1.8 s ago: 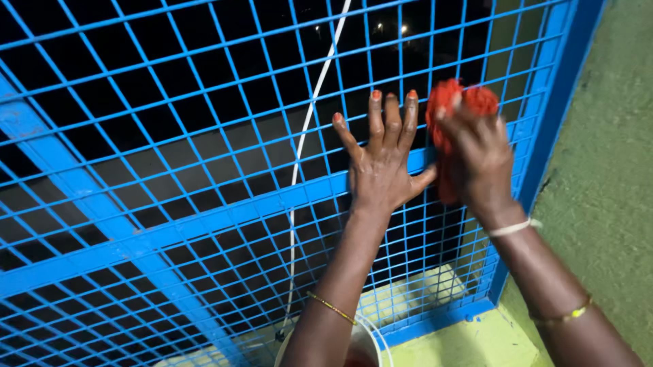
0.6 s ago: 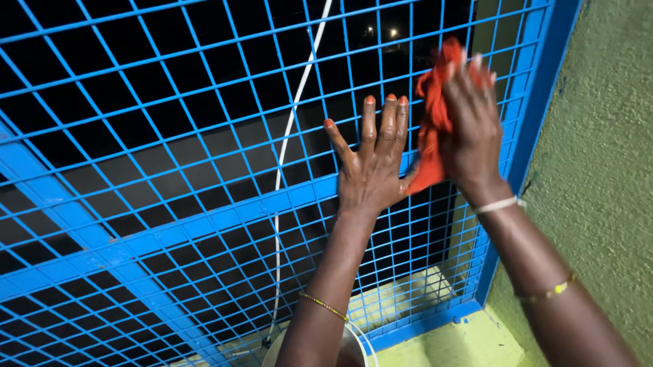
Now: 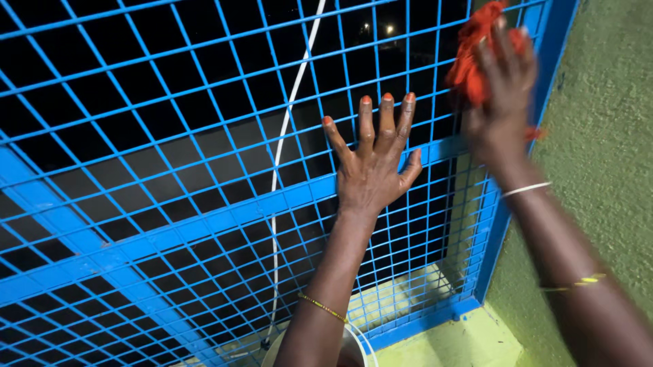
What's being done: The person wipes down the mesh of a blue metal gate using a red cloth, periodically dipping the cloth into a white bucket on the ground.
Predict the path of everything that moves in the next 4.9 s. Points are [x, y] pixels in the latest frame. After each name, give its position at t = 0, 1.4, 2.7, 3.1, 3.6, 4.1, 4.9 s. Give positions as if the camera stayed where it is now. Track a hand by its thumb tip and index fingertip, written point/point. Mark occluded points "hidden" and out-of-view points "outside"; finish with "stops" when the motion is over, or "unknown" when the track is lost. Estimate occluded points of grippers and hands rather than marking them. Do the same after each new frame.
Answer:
red cloth: [483, 63] [480, 79] [459, 75] [478, 76] [480, 41] [440, 52] [472, 68]
left hand: [421, 145]/[413, 99] [423, 130]/[408, 88] [424, 135]/[405, 91] [423, 136]/[403, 93] [419, 136]/[400, 94] [418, 141]/[402, 100] [374, 117]/[363, 72]
right hand: [485, 94]/[492, 50] [471, 106]/[470, 47] [471, 85]/[457, 48] [482, 94]/[472, 57] [480, 50]/[472, 20] [452, 68]/[434, 33] [477, 62]/[472, 30]

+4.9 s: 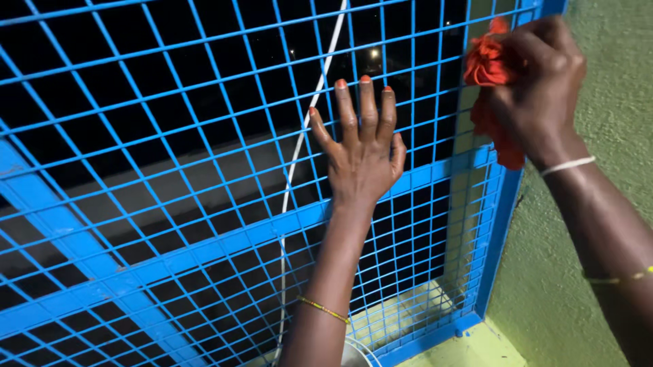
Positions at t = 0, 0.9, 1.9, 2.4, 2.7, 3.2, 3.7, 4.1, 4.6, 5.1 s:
red cloth: [493, 80] [424, 85] [397, 99] [404, 191] [437, 203] [444, 129] [401, 100] [389, 110] [380, 109] [367, 99]
left hand: [395, 131]/[386, 87] [388, 138]/[384, 92] [381, 157]/[371, 113] [384, 171]/[394, 141] [397, 181]/[400, 158] [400, 172]/[373, 140] [374, 155]/[359, 110] [378, 160]/[366, 117] [330, 133]/[306, 88] [327, 142]/[319, 103]
right hand: [497, 74]/[492, 44] [417, 85]/[420, 64] [395, 98]/[393, 67] [397, 171]/[398, 133] [433, 215]/[430, 169] [448, 122]/[459, 106] [392, 108]/[411, 59] [392, 92]/[384, 62] [376, 84]/[386, 66] [380, 106]/[368, 74]

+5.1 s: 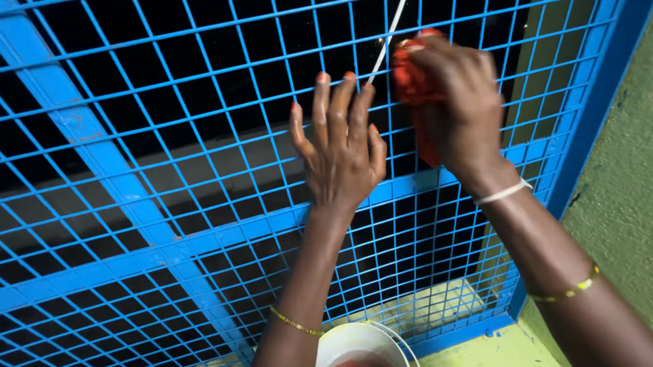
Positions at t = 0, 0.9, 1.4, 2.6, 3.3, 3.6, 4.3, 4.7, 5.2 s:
red cloth: [418, 82] [377, 101] [361, 108] [340, 120] [338, 95] [355, 123] [340, 155] [348, 51] [365, 87]
left hand: [371, 127]/[366, 87] [418, 236]/[425, 224] [403, 231]/[409, 219] [298, 135]/[272, 98] [303, 145]/[278, 106] [303, 146]/[285, 110] [337, 170]/[316, 159] [327, 151]/[304, 115] [325, 152]/[307, 131]
right hand: [431, 90]/[423, 54] [384, 121]/[361, 93] [360, 145]/[355, 99] [326, 113]/[328, 87] [331, 76]/[321, 57] [348, 104]/[341, 75] [327, 184]/[333, 149] [344, 62]/[349, 42] [369, 99]/[360, 68]

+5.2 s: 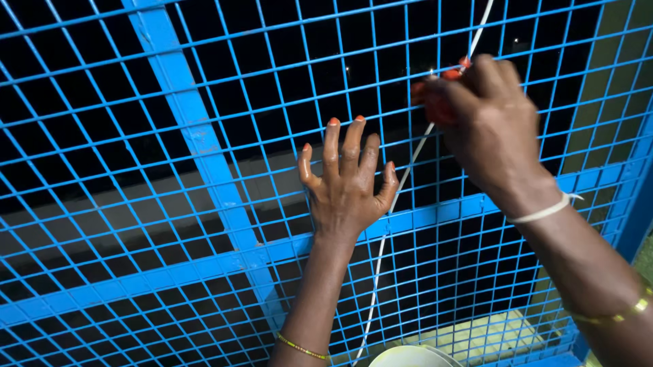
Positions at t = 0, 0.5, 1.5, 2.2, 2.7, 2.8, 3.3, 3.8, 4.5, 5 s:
red cloth: [441, 97] [461, 68] [459, 55] [517, 76] [458, 77] [450, 69] [453, 74] [531, 60] [463, 52] [476, 65]
left hand: [389, 161]/[372, 140] [392, 163]/[373, 142] [388, 164]/[371, 142] [389, 164]/[371, 145] [389, 165]/[371, 145] [389, 165]/[373, 146] [387, 165]/[372, 147] [387, 165]/[372, 146] [461, 141]/[447, 81] [457, 139]/[462, 85]
right hand: [442, 109]/[439, 78] [455, 102]/[452, 64] [443, 86]/[469, 52] [558, 62]/[568, 50] [453, 91]/[457, 53] [447, 80]/[450, 60] [447, 79]/[453, 64] [502, 74]/[502, 47] [461, 60]/[474, 57] [476, 57]/[473, 38]

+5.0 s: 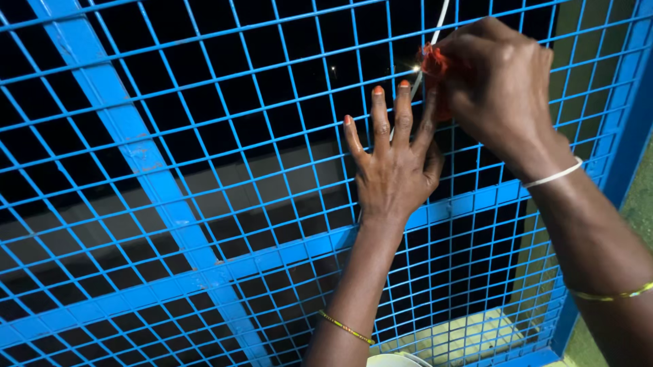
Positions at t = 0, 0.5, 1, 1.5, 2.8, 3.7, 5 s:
red cloth: [444, 73] [523, 64] [459, 68] [556, 70] [494, 170] [451, 219] [434, 44]
left hand: [431, 144]/[433, 93] [427, 144]/[432, 94] [429, 145]/[434, 94] [436, 156]/[446, 110] [460, 184]/[455, 133] [437, 155]/[430, 153] [450, 158]/[420, 127]
right hand: [444, 65]/[440, 47] [549, 83]/[544, 46] [448, 68]/[468, 59] [566, 81]/[564, 48] [488, 167]/[529, 143] [434, 231]/[476, 190] [420, 56]/[465, 11]

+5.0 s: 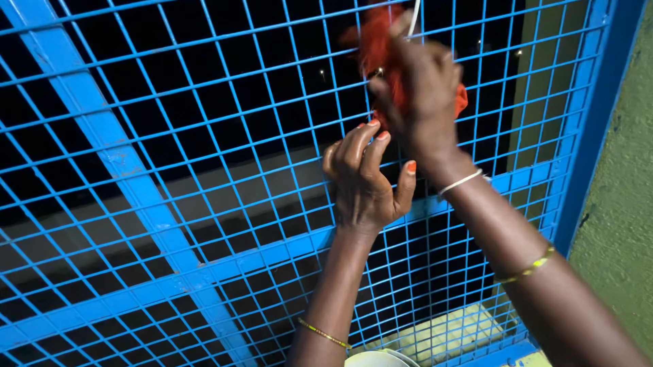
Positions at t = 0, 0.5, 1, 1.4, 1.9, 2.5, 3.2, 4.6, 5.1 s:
red cloth: [393, 61] [441, 156] [406, 164] [358, 94] [362, 105] [346, 110] [348, 103] [336, 119] [311, 120]
left hand: [414, 163]/[384, 136] [408, 157]/[407, 130] [390, 157]/[393, 139] [365, 166]/[360, 145] [346, 159]/[314, 115] [355, 167]/[319, 128] [353, 163]/[320, 127] [304, 166]/[274, 132] [314, 168]/[276, 135]
right hand: [381, 72]/[417, 32] [413, 152]/[454, 133] [408, 179]/[418, 151] [360, 113]/[349, 74] [355, 94]/[359, 81] [347, 133]/[328, 80] [333, 105]/[336, 92] [345, 126]/[360, 95] [314, 131]/[296, 103]

